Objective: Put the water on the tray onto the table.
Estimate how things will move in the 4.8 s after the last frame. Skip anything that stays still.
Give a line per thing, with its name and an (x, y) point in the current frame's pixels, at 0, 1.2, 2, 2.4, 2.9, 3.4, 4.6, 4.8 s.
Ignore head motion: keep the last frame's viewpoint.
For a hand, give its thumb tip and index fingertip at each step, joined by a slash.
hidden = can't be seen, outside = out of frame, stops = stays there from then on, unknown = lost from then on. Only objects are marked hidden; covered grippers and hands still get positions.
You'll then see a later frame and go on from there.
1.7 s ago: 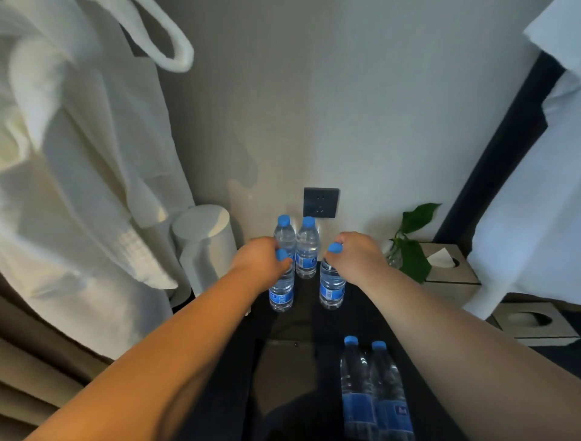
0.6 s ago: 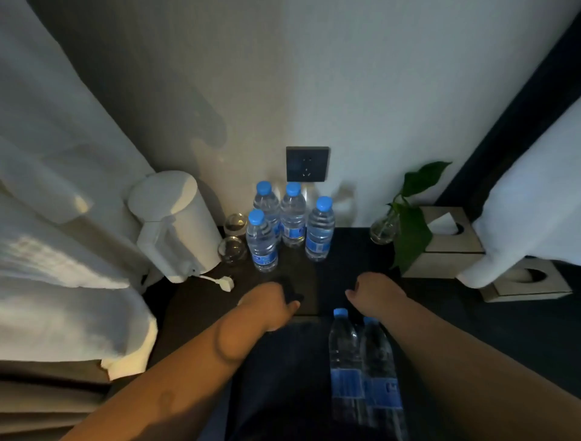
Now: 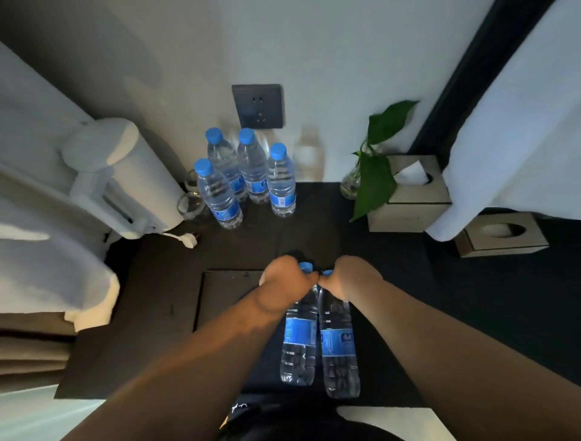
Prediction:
clear water bottle with blue cap and label: (300, 329) (238, 222) (249, 204) stops
clear water bottle with blue cap and label: (338, 337) (270, 223) (280, 207) stops
left hand: (316, 273)/(303, 272) (243, 192)/(227, 199) (214, 126)/(210, 118) (223, 135)/(221, 134) (220, 134)/(218, 137) (220, 139)/(219, 136) (227, 138)/(217, 138) (227, 137)/(217, 139)
right hand: (313, 276)/(334, 283) (263, 191)/(273, 187) (239, 128)/(246, 119) (246, 133)/(254, 137) (260, 143)/(257, 142) (259, 141)/(256, 140) (249, 133)/(256, 141) (244, 133)/(253, 142)

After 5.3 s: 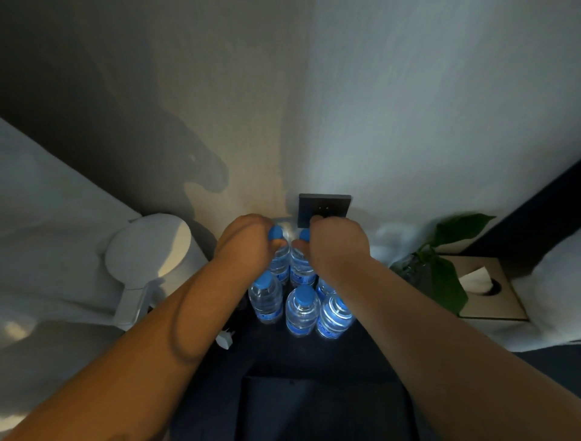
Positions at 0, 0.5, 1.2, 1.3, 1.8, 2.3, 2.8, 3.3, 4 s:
clear water bottle with blue cap and label: (324, 288) (324, 288) (324, 288) (324, 288) (324, 288) (338, 277) (340, 265) stops
left hand: (282, 237)/(269, 232) (285, 236)/(272, 232) (286, 238)/(273, 236) (286, 237)/(273, 236) (286, 237)/(275, 237) (321, 246)/(315, 228) (314, 241)/(315, 228) stops
right hand: (295, 237)/(316, 230) (300, 237)/(313, 227) (302, 236)/(316, 229) (301, 236)/(316, 228) (299, 242)/(317, 233) (328, 261)/(347, 247) (335, 239)/(345, 230) (337, 237)/(345, 228) (331, 243)/(349, 235)

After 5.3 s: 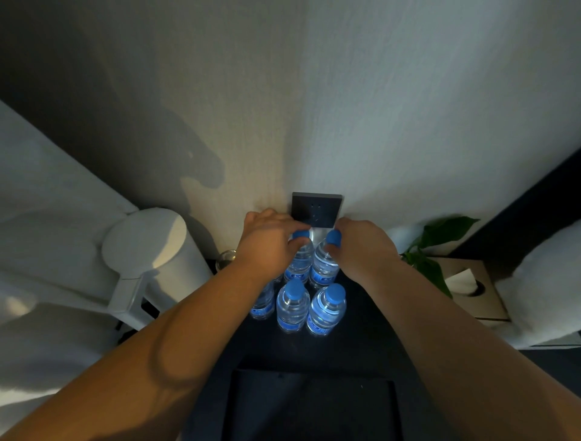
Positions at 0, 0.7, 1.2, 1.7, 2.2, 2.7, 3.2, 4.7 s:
clear water bottle with blue cap and label: (325, 261) (327, 260) (334, 245) (326, 260) (327, 259) (333, 252) stops
left hand: (306, 236)/(308, 224) (309, 235)/(310, 223) (263, 260)/(262, 252) (264, 278)/(268, 257) (263, 278)/(262, 260) (262, 276)/(263, 268) (266, 275)/(260, 269) (267, 273)/(262, 266)
right hand: (326, 239)/(337, 230) (329, 232)/(345, 220) (301, 264)/(306, 269) (340, 246)/(333, 223) (337, 243)/(334, 222) (275, 301)/(292, 285) (286, 281)/(288, 273) (293, 276)/(297, 261)

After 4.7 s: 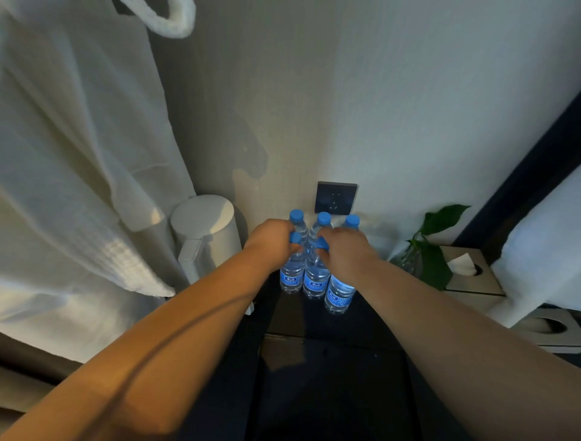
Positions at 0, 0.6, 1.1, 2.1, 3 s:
clear water bottle with blue cap and label: (292, 266) (292, 264) (293, 267) (299, 277) (298, 277)
clear water bottle with blue cap and label: (340, 292) (340, 292) (339, 289) (343, 278) (340, 269)
left hand: (297, 245)/(292, 241) (298, 242)/(292, 238) (304, 242)/(300, 225) (306, 255)/(320, 227) (296, 257)/(320, 227)
right hand: (318, 246)/(321, 235) (319, 243)/(319, 228) (328, 252)/(333, 232) (350, 254)/(355, 248) (347, 244)/(349, 234)

